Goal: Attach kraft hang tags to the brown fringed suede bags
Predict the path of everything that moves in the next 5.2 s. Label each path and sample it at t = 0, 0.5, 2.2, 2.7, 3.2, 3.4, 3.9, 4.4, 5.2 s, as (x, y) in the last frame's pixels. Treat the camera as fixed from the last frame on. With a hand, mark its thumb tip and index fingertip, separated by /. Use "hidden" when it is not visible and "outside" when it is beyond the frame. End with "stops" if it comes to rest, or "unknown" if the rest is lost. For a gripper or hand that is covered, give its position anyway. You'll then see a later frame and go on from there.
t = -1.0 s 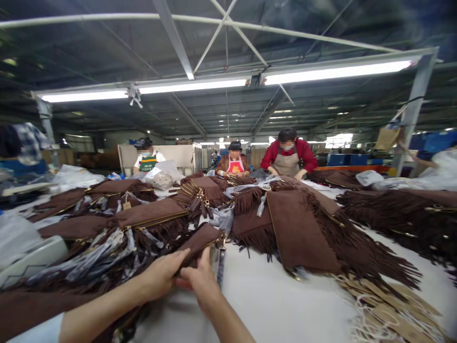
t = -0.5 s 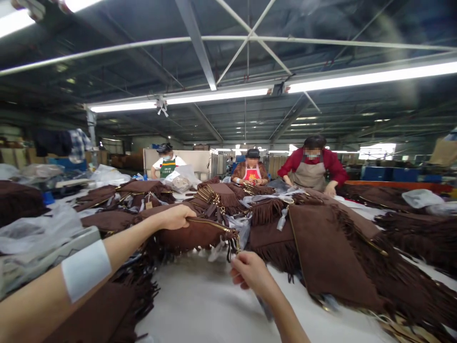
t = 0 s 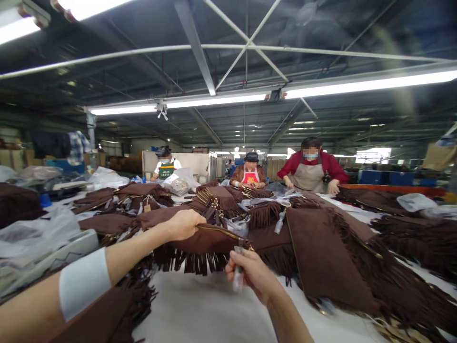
brown fringed suede bag: (201, 242) (216, 225) (197, 274) stops
kraft hang tag with string: hidden hidden hidden hidden outside (328, 309) (278, 286) (288, 291) hidden
left hand: (195, 229)/(199, 233) (207, 212)/(215, 216) (221, 321)/(243, 315) (212, 318)/(242, 315) (229, 307)/(251, 314) (263, 330)/(287, 298) (272, 340)/(278, 318) outside (246, 326)/(255, 312)
right hand: (233, 245)/(232, 257) (299, 236)/(292, 222) outside outside outside (332, 297)/(348, 315) (286, 280)/(294, 296) (297, 289)/(303, 302) (268, 297)/(280, 323)

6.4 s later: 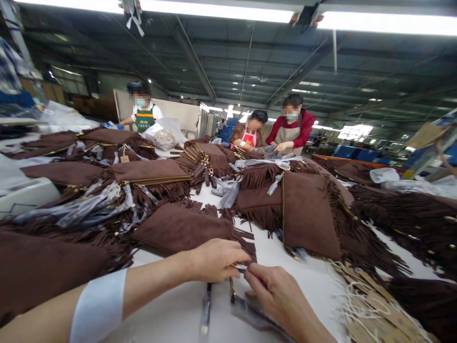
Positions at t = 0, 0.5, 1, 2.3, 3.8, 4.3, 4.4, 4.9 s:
kraft hang tag with string: hidden (252, 284) (254, 284) hidden (236, 277) (241, 279) (241, 279) (254, 282)
left hand: (240, 272)/(249, 268) (244, 261)/(240, 265) (224, 270)/(225, 283) (217, 276)/(225, 282) (231, 264)/(229, 269) (231, 260)/(229, 260) (231, 258)/(228, 257) (227, 261)/(232, 254)
right hand: (248, 273)/(254, 293) (247, 260)/(243, 270) (250, 268)/(244, 275) (234, 273)/(227, 280) (238, 258)/(238, 269) (241, 292)/(236, 273) (248, 296)/(237, 278) (245, 257)/(250, 261)

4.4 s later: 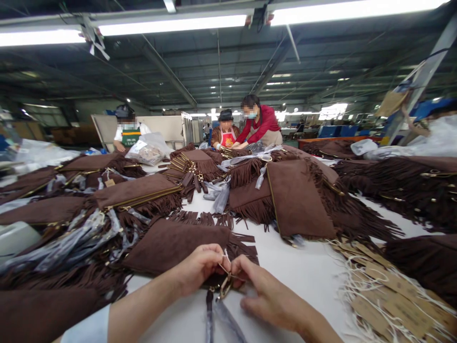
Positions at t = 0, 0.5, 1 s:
kraft hang tag with string: (238, 283) (251, 283) (238, 291)
left hand: (224, 264)/(221, 263) (222, 267)/(226, 259) (237, 281)/(243, 259)
right hand: (248, 299)/(234, 283) (240, 258)/(245, 261) (231, 260)/(226, 243)

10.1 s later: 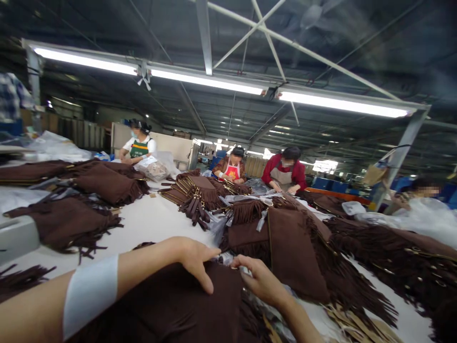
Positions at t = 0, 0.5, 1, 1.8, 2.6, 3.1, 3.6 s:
stack of brown fringed suede bags: (187, 303) (181, 298) (158, 326) (185, 314) (179, 302) hidden hidden
left hand: (211, 296)/(221, 261) (171, 278)/(174, 262) (131, 305)/(149, 295) (231, 290)/(231, 283) (206, 285)/(212, 273) unknown
right hand: (239, 275)/(230, 277) (240, 252)/(233, 256) (231, 287)/(231, 290) (244, 251)/(237, 255) (269, 307)/(279, 318) unknown

